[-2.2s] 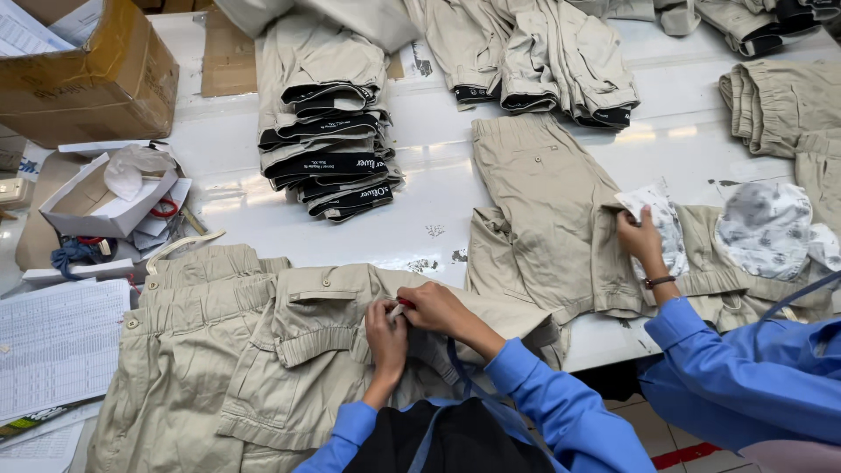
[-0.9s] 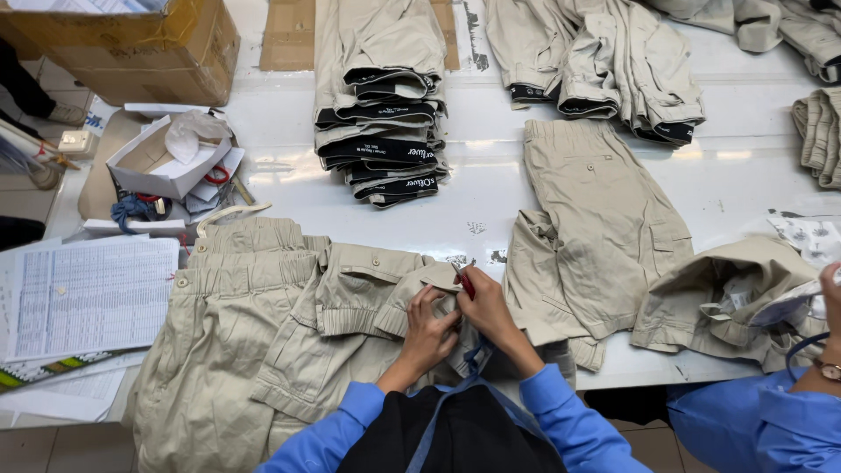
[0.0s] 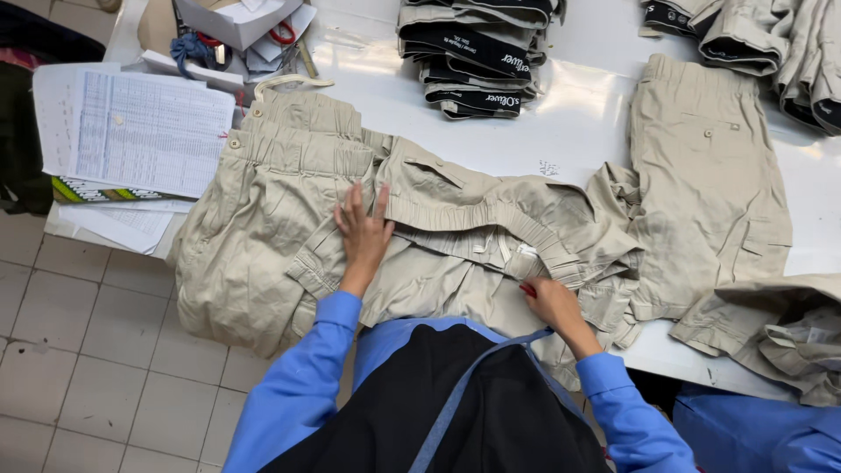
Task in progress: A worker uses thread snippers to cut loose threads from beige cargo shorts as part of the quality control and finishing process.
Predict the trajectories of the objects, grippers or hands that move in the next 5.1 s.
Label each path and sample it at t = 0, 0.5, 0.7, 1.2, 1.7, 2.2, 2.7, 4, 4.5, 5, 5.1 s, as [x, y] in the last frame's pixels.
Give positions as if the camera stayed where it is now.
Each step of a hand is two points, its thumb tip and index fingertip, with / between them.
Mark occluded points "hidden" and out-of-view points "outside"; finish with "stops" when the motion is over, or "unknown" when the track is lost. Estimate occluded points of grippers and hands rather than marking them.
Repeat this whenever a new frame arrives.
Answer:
beige cargo shorts: [467, 250] [472, 233] [471, 228] [470, 223] [468, 216] [468, 216] [466, 215] [459, 219] [474, 221] [464, 220] [467, 224]
red thread snippers: [528, 288] [495, 243] [498, 250] [500, 245] [491, 225] [522, 230] [499, 243] [483, 243] [484, 247] [491, 192] [504, 190]
left hand: [391, 223]/[382, 193] [405, 158]/[396, 154] [430, 214]/[406, 202] [457, 189]/[464, 202] [468, 211]/[480, 224] [479, 226]/[488, 238] [467, 219]/[479, 227] [466, 220]/[472, 232] [413, 150]/[390, 125] [430, 155]/[432, 163] [429, 167]/[433, 172]
right hand: [528, 303]/[526, 289] [490, 257]/[495, 236] [491, 263]/[496, 246] [482, 245]/[496, 225] [477, 224]/[487, 217] [491, 252]/[497, 245] [487, 254]/[501, 240] [472, 252]/[482, 244] [466, 254]/[484, 238] [483, 205]/[495, 179] [502, 200]/[504, 179]

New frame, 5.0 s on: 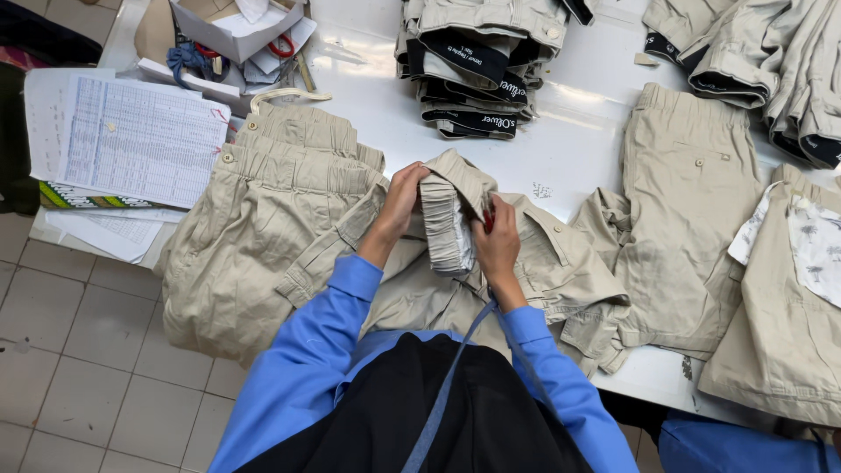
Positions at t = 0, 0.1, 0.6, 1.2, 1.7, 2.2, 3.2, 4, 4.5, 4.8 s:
beige cargo shorts: [460, 243] [462, 247] [459, 256] [464, 258] [461, 257] [462, 256] [462, 257] [466, 255] stops
red thread snippers: [488, 217] [501, 215] [478, 272] [512, 263] [481, 264] [480, 261] [477, 265] [474, 289] [478, 283] [477, 278]
left hand: [428, 177]/[431, 186] [427, 189]/[431, 194] [434, 218]/[438, 220] [434, 221]/[436, 223] [435, 223]/[436, 224] [433, 222]/[435, 222] [436, 223]/[436, 226] [448, 227]/[450, 236] stops
right hand: [480, 229]/[492, 203] [499, 225]/[501, 204] [455, 264]/[468, 249] [491, 257]/[504, 253] [469, 271]/[482, 256] [469, 268]/[481, 255] [463, 271]/[475, 257] [484, 279]/[481, 271] [478, 280]/[484, 276] [475, 282]/[483, 278]

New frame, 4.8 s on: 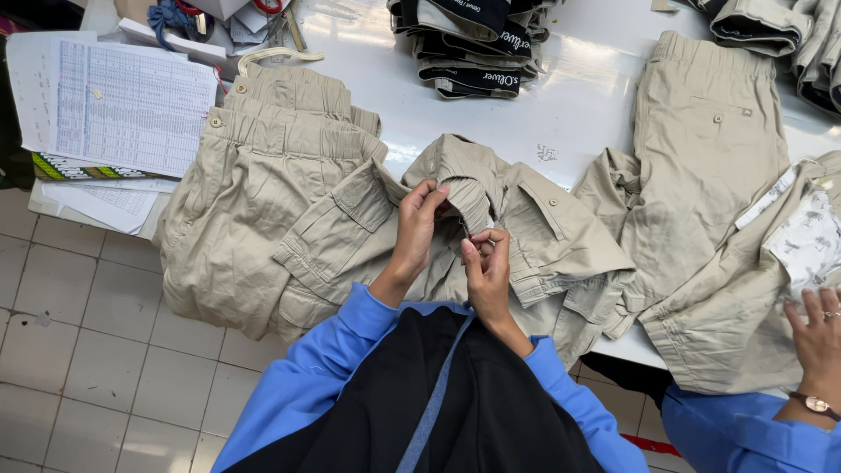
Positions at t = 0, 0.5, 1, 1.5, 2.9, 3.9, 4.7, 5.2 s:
beige cargo shorts: [463, 226] [463, 224] [466, 236] [474, 242] [476, 252] [471, 251] [525, 257] [477, 216]
red thread snippers: [472, 244] [473, 251] [513, 202] [518, 187] [556, 246] [602, 262] [762, 198] [496, 268]
left hand: [444, 194]/[444, 207] [443, 195]/[441, 209] [441, 220]/[440, 228] [442, 220]/[457, 218] [453, 230]/[453, 201] [393, 226]/[399, 222] [361, 145]/[343, 120] [346, 229]/[317, 208]
right hand: [469, 248]/[478, 245] [470, 255]/[481, 248] [496, 215]/[500, 198] [502, 209]/[505, 193] [530, 247]/[555, 237] [584, 265]/[581, 259] [731, 194]/[748, 180] [487, 282]/[481, 275]

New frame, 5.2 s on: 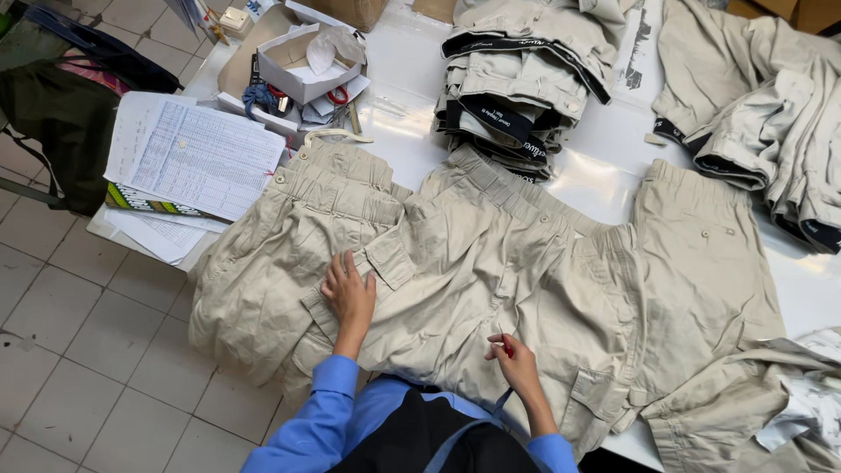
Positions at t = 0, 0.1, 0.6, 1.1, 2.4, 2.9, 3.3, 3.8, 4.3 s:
beige cargo shorts: [493, 289] [493, 288] [510, 298] [519, 290] [520, 276] [520, 280] [524, 286] [529, 282] [518, 274]
red thread snippers: [505, 342] [488, 335] [468, 309] [460, 287] [518, 276] [507, 289] [467, 279] [509, 247] [486, 245]
left hand: [373, 284]/[352, 262] [370, 276]/[356, 263] [411, 304]/[414, 291] [425, 305]/[436, 292] [429, 245]/[419, 241] [429, 251]/[424, 242] [448, 273]/[446, 258] [440, 299]/[438, 289] [441, 260]/[424, 237]
right hand: [496, 353]/[490, 346] [478, 346]/[473, 338] [456, 307]/[453, 312] [456, 285]/[448, 290] [496, 274]/[508, 288] [496, 290]/[509, 277] [467, 283]/[468, 275] [501, 251]/[506, 249] [468, 253]/[472, 254]

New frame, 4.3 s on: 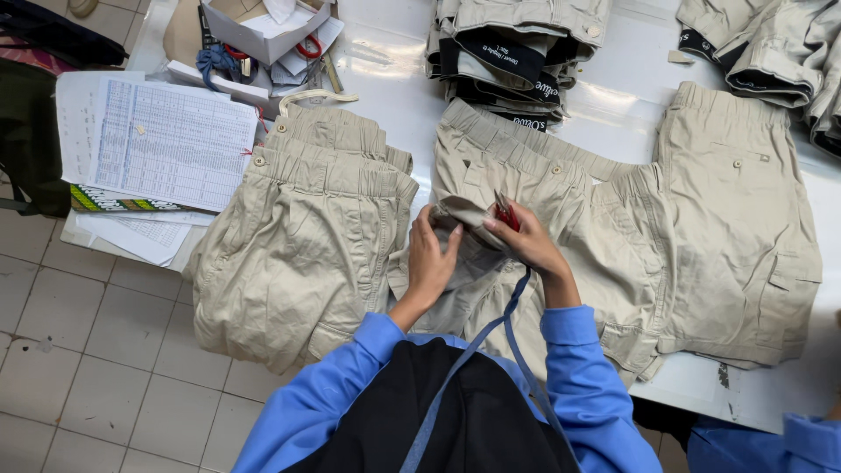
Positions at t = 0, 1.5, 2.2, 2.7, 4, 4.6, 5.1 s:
red thread snippers: [506, 214] [562, 196] [559, 198] [568, 193] [563, 240] [536, 255] [484, 286]
left hand: [456, 236]/[433, 212] [477, 293]/[486, 296] [454, 283]/[455, 241] [440, 277]/[435, 266] [448, 222]/[454, 224] [422, 275]/[446, 239] [418, 278]/[425, 270]
right hand: [486, 226]/[491, 226] [539, 200]/[544, 203] [538, 202]/[542, 205] [541, 198]/[546, 200] [534, 248]/[534, 249] [539, 272]/[533, 260] [468, 291]/[474, 270]

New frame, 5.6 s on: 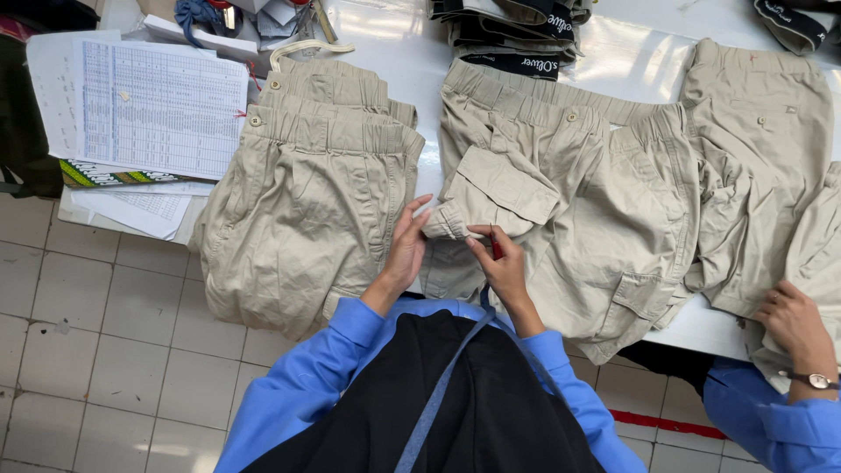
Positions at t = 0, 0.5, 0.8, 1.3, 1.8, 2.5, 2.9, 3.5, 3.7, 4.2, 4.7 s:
beige cargo shorts: [559, 204] [557, 192] [559, 188] [564, 189] [558, 194] [556, 197] [554, 204] [559, 209] [563, 207] [574, 200] [583, 197]
red thread snippers: [495, 246] [478, 226] [478, 218] [476, 215] [517, 208] [499, 242] [469, 241] [558, 225] [579, 223] [590, 193] [597, 245]
left hand: [425, 217]/[428, 198] [455, 231]/[436, 191] [462, 230]/[445, 187] [461, 232]/[449, 192] [410, 195]/[402, 175] [405, 194]/[389, 178] [416, 205]/[398, 194] [438, 220]/[411, 168] [460, 238]/[456, 209] [503, 189]/[524, 178] [482, 186]/[491, 176]
right hand: [469, 244]/[471, 233] [481, 238]/[488, 211] [477, 232]/[482, 204] [477, 228]/[479, 205] [512, 214]/[522, 201] [480, 238]/[483, 235] [439, 249]/[465, 232] [529, 233]/[528, 234] [548, 229]/[548, 237] [584, 220]/[586, 201] [576, 249]/[579, 245]

